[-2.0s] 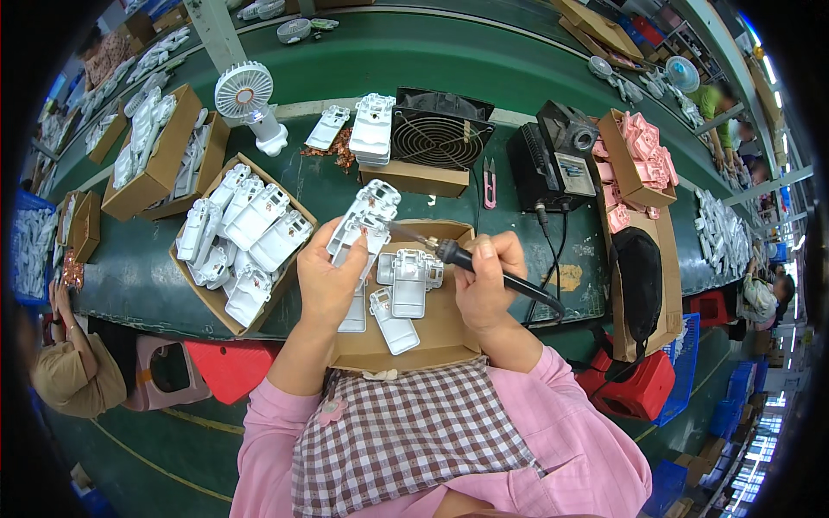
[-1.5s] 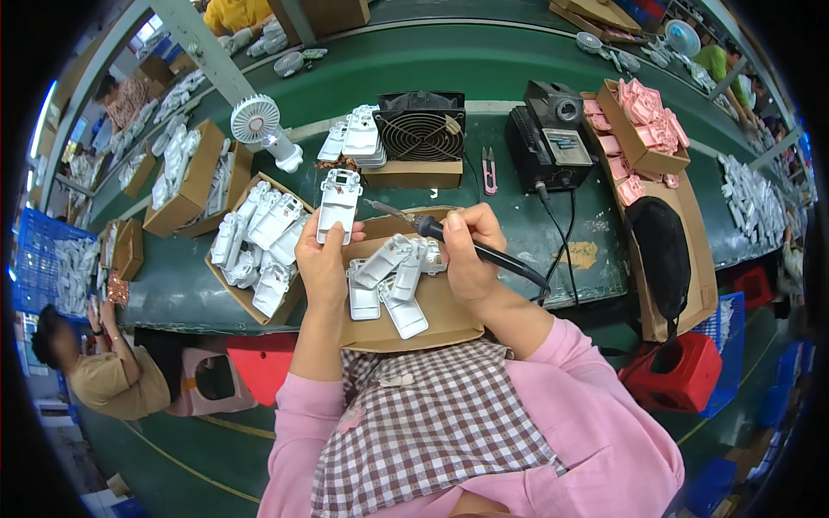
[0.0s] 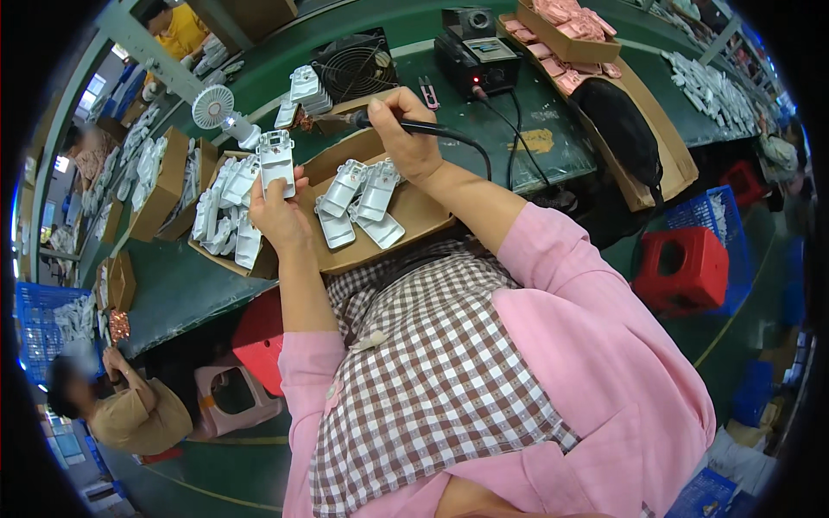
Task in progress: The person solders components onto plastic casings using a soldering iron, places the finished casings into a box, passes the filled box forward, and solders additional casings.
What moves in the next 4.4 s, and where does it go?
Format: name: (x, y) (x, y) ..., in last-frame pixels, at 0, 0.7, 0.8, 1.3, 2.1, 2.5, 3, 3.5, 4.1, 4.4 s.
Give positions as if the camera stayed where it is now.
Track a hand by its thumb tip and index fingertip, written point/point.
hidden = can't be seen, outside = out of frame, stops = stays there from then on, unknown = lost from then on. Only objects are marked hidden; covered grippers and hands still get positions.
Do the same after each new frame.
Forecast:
black soldering iron: (376, 120) (406, 120) (405, 124) (388, 120) (383, 122) (383, 124) (390, 124) (396, 121) (400, 123) (392, 133)
white plastic casing: (276, 164) (283, 163) (288, 163) (288, 158) (295, 156) (295, 158) (292, 159) (294, 160) (311, 154) (313, 153)
left hand: (280, 177)/(277, 162) (301, 186)/(290, 157) (304, 183)/(297, 158) (292, 166)/(293, 160) (296, 155)/(296, 151) (294, 159)/(294, 154) (295, 159)/(294, 153) (297, 161)/(300, 154) (316, 153)/(323, 146) (318, 152)/(326, 147)
right hand: (372, 107)/(380, 116) (411, 99)/(419, 111) (412, 107)/(419, 116) (398, 105)/(402, 114) (384, 109)/(391, 118) (384, 111)/(390, 122) (390, 111)/(395, 122) (402, 107)/(407, 119) (412, 107)/(413, 117) (398, 119)/(404, 127)

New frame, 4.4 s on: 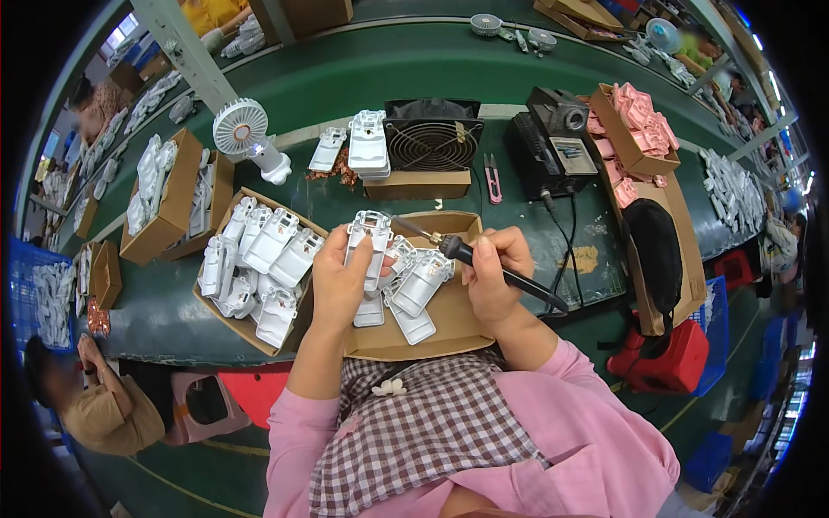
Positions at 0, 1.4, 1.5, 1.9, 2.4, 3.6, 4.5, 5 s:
black soldering iron: (469, 255) (448, 251) (449, 251) (452, 248) (452, 246) (470, 242) (465, 241) (460, 239)
white plastic casing: (368, 247) (368, 247) (369, 247) (371, 248) (373, 249) (384, 263) stops
bunch of white plastic casings: hidden hidden hidden hidden hidden (227, 262) (227, 271) (197, 276)
right hand: (481, 243)/(482, 249) (452, 235)/(460, 247) (452, 235)/(460, 247) (457, 232)/(463, 244) (461, 228)/(465, 241) (482, 223)/(486, 239) (471, 222)/(475, 238) (470, 219)/(474, 235)

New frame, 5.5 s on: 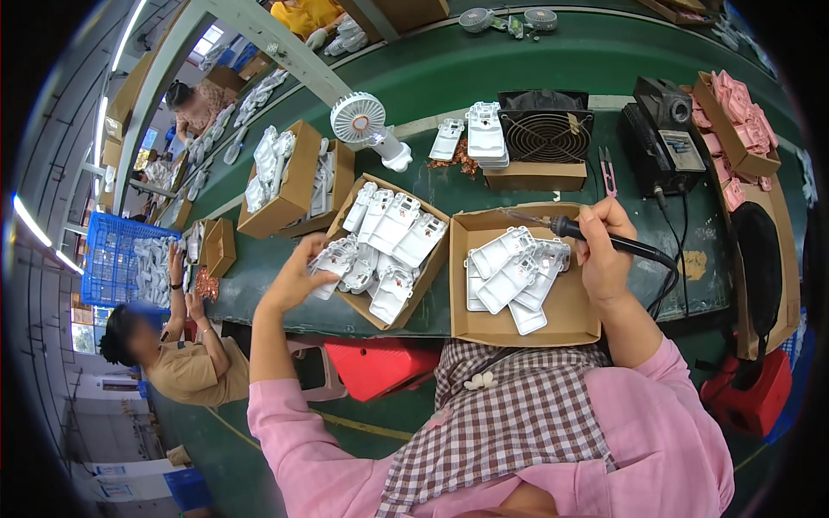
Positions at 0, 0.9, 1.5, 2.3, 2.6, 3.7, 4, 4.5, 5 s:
black soldering iron: (576, 231) (579, 232) (580, 234) (582, 234) (585, 232) (567, 257) stops
bunch of white plastic casings: (334, 264) (333, 267) (392, 234) (356, 234) (377, 238) (465, 214) stops
left hand: (331, 282)/(325, 250) (336, 281)/(332, 250) (414, 247)/(382, 221) (362, 240)/(350, 210) (365, 258)/(382, 212) (483, 230)/(457, 205) stops
right hand: (584, 211)/(588, 227) (588, 213)/(592, 228) (592, 216)/(593, 230) (594, 215)/(595, 228) (599, 215)/(600, 229) (557, 253)/(571, 250) stops

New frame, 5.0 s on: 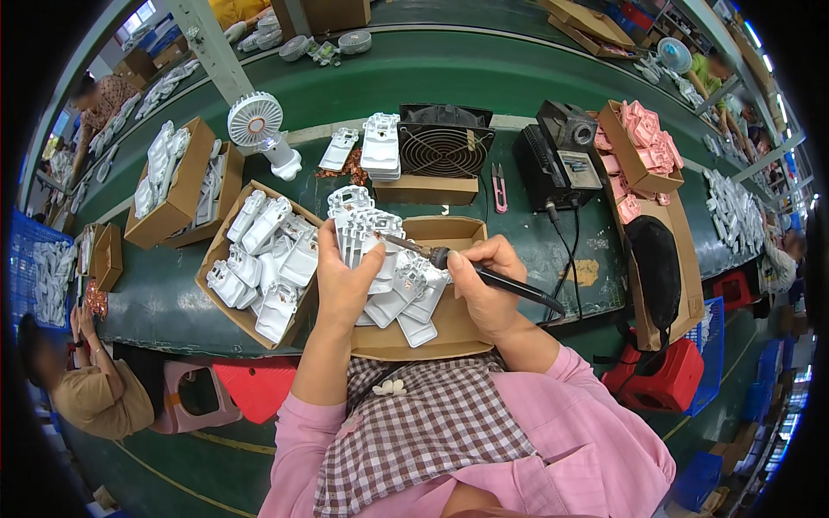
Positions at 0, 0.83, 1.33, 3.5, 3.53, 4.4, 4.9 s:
right hand: (451, 262)/(465, 260) (468, 262)/(483, 261) (448, 262)/(463, 264) (467, 259)/(480, 260) (467, 259)/(480, 260) (445, 257)/(461, 264) (451, 253)/(464, 259)

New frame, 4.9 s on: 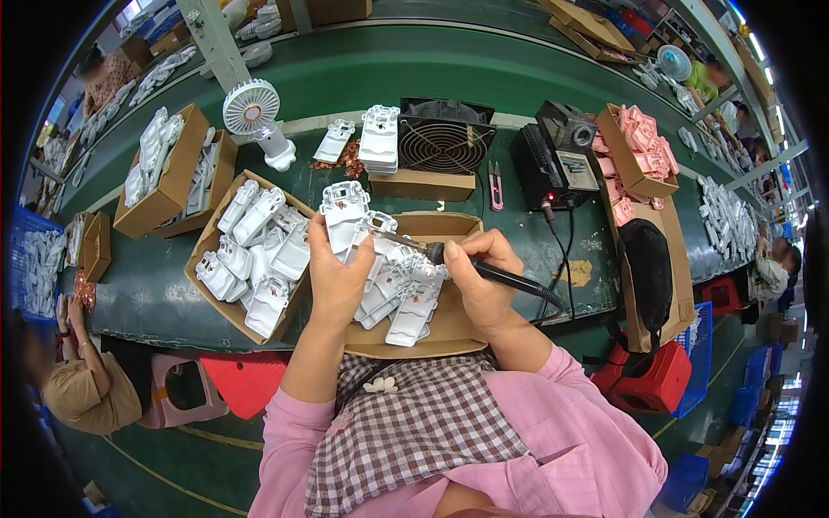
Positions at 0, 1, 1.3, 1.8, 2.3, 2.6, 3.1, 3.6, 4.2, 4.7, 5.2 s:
black soldering iron: (457, 260) (467, 260) (461, 261) (456, 261) (453, 260) (458, 259) (455, 259) (474, 261) (461, 258) stops
bunch of white plastic casings: (351, 221) (354, 223) (368, 235) (372, 238) (372, 238) (375, 240) (378, 242) (379, 240) (371, 234) stops
left hand: (370, 239)/(341, 212) (380, 243)/(352, 214) (370, 231)/(375, 224) (369, 234)/(371, 229) (369, 234)/(371, 230) (371, 239)/(368, 231) (374, 241)/(373, 234) (385, 245)/(374, 235) (369, 235)/(374, 228) stops
right hand: (448, 249)/(461, 256) (464, 251)/(476, 255) (457, 253)/(470, 255) (447, 250)/(461, 256) (444, 247)/(459, 255) (450, 247)/(463, 254) (447, 248)/(461, 255) (473, 251)/(485, 255) (455, 248)/(468, 252) stops

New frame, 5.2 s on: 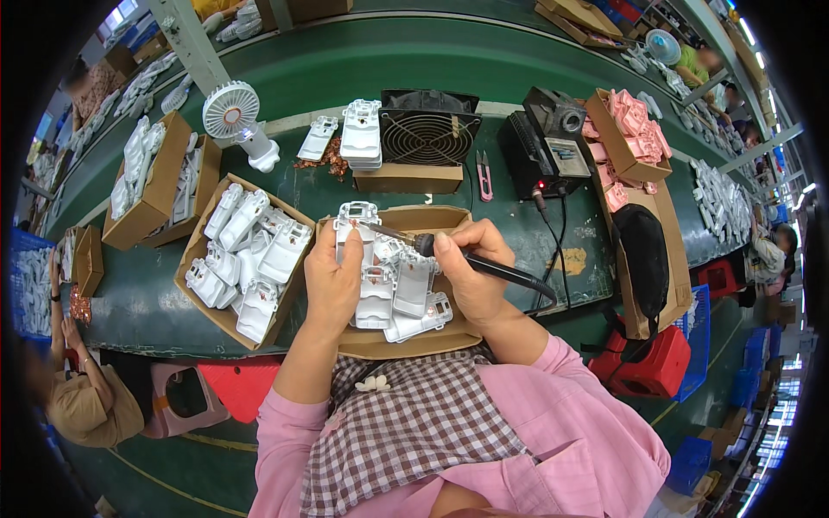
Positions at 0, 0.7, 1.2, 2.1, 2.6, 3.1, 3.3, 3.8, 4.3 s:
black soldering iron: (446, 251) (442, 251) (464, 252) (452, 254) stops
bunch of white plastic casings: (356, 233) (362, 240) (367, 245) (373, 250) stops
small stack of white plastic casings: hidden hidden (218, 269) (211, 272) (201, 246) (239, 228) (240, 226) (240, 233) (249, 242)
left hand: (357, 233)/(363, 226) (362, 234)/(373, 233) (370, 250)/(367, 238) (221, 295)/(221, 275) (197, 285)/(202, 266) (211, 267)/(230, 260) (233, 236)/(222, 218) (235, 247)/(235, 243) (249, 260)/(236, 260)
right hand: (438, 241)/(451, 245) (433, 243)/(448, 248) (459, 242)/(471, 249) (447, 242)/(461, 248) stops

